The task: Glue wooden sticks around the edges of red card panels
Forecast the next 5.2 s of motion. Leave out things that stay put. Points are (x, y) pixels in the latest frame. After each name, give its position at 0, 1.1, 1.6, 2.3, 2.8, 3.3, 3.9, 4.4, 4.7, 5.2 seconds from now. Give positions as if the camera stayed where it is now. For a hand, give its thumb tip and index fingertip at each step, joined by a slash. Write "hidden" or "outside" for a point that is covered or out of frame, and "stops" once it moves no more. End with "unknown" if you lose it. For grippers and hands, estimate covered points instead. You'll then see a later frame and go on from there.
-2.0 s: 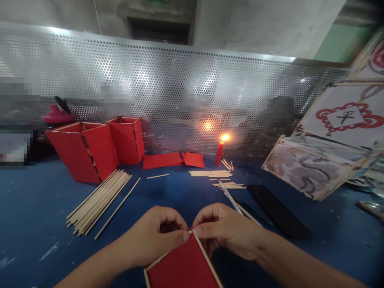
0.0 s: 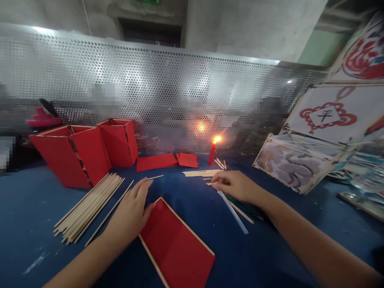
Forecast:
red card panel edged with sticks: (175, 242) (175, 239) (182, 247) stops
left hand: (152, 198)/(153, 183) (178, 283)/(181, 233) (174, 280)/(189, 238) outside/(187, 243) outside/(187, 236) outside/(187, 243) outside/(187, 252) outside/(191, 256) outside/(191, 255) outside/(191, 257)

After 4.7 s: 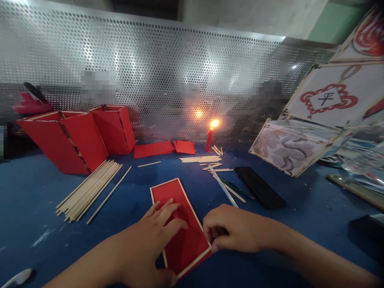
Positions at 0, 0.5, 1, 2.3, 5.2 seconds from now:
translucent hot glue stick: (223, 186) (223, 186) (223, 186) (223, 186) (243, 142)
right hand: (216, 253)/(212, 249) (214, 260)/(211, 260) (210, 259)/(209, 259) (209, 260)/(208, 260) (240, 123)/(237, 120)

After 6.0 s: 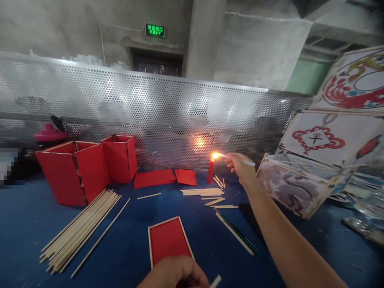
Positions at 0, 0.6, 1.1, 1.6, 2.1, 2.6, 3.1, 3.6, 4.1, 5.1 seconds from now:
short wooden stick: hidden (187, 256) (183, 255) (183, 252) (183, 250) (185, 251) (184, 253) (186, 249) (183, 241) (184, 245)
translucent hot glue stick: (238, 159) (239, 160) (239, 160) (239, 160) (271, 191) (245, 246) (238, 255) (236, 257) (247, 261) (248, 264)
right hand: (228, 151)/(227, 154) (230, 152)/(228, 155) (231, 152)/(229, 156) (230, 154)/(229, 157) (236, 176)/(246, 179) (219, 231)/(221, 238) (225, 242)/(220, 251) (224, 244)/(220, 260) (226, 246)/(227, 259) (223, 247)/(222, 259)

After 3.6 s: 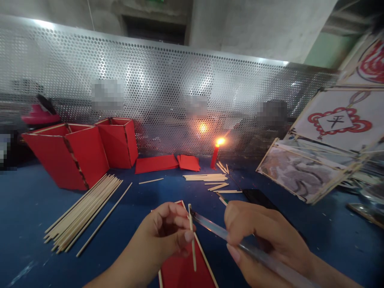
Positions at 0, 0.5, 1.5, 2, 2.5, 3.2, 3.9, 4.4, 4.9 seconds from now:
short wooden stick: (193, 238) (189, 229) (190, 233) (189, 238) (190, 237) (184, 228) (181, 225) (180, 224) (181, 228)
translucent hot glue stick: (252, 250) (265, 255) (266, 257) (263, 258) (264, 259) (266, 272) (268, 269) (275, 261) (245, 232)
left hand: (201, 233)/(187, 221) (193, 225)/(180, 210) (192, 218)/(180, 205) (192, 215)/(180, 205) (191, 216)/(176, 203) (184, 209)/(167, 201) (183, 205)/(166, 200) (181, 205)/(165, 201) (186, 208)/(161, 208)
right hand: (237, 235)/(236, 256) (241, 238)/(243, 255) (236, 239)/(237, 253) (234, 241)/(235, 254) (234, 241)/(234, 255) (231, 261)/(233, 273) (232, 263)/(228, 271) (226, 269)/(234, 274) (217, 251)/(221, 242)

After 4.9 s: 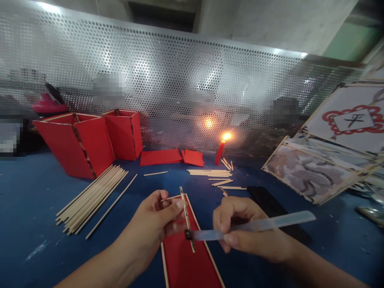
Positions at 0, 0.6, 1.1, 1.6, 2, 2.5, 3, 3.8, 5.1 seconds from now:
red card panel edged with sticks: (186, 244) (186, 244) (186, 244) (186, 244) (186, 244) (186, 244) (186, 244) (186, 259) (182, 256)
short wooden stick: (187, 218) (183, 210) (180, 204) (172, 196) (174, 197) (186, 213) (199, 239) outside outside
translucent hot glue stick: (253, 226) (273, 212) (280, 203) (228, 192) (223, 186) stops
left hand: (193, 200)/(167, 199) (182, 192)/(163, 196) (179, 187)/(160, 193) (172, 184)/(157, 189) (173, 185)/(157, 189) (184, 195)/(162, 196) (202, 220)/(170, 214) (173, 243)/(178, 248) (170, 254)/(182, 253)
right hand: (224, 243)/(227, 235) (235, 226)/(243, 226) (248, 175)/(246, 168) (224, 179)/(219, 177) (216, 175)/(218, 177) (202, 186)/(202, 193) (200, 236)/(198, 237) outside outside

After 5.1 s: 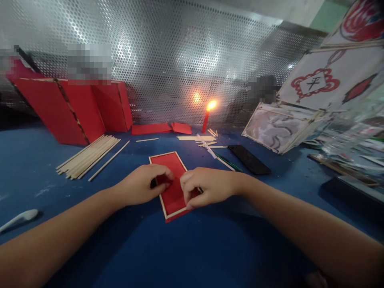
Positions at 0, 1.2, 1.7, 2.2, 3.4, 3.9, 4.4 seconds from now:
left hand: (164, 184)/(173, 183) (164, 183)/(173, 183) (164, 183)/(173, 182) (175, 210)/(181, 187) stops
right hand: (189, 208)/(191, 211) (189, 209)/(192, 211) (188, 209)/(193, 212) (189, 208)/(194, 212) (203, 203)/(204, 202) (202, 203)/(204, 202) (199, 197)/(201, 197)

